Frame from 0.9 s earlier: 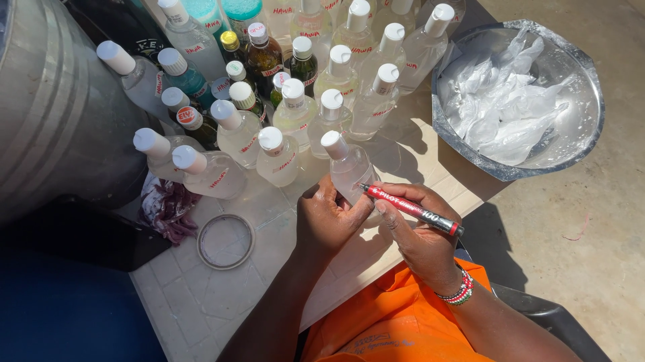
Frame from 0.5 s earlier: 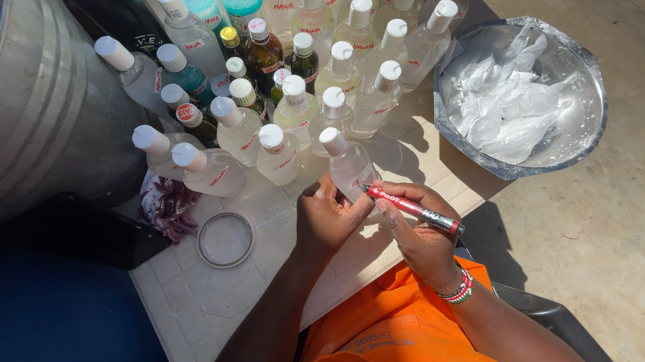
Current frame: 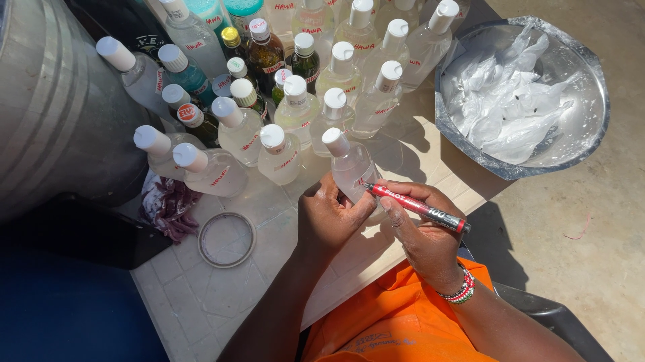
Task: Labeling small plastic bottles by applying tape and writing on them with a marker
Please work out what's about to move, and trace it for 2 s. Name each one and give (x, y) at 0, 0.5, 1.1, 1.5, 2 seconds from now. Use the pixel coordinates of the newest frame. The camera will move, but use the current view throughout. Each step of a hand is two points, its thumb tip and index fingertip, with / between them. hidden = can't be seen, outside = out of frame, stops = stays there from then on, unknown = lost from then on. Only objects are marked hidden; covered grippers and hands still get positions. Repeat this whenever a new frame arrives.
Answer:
red Pilot marker: (417, 207) (417, 204) (420, 200) (425, 197) (427, 193)
right hand: (384, 203)/(393, 187) (385, 200)/(395, 186) (386, 199)/(397, 183) (389, 192)/(400, 176) (397, 186)/(402, 177)

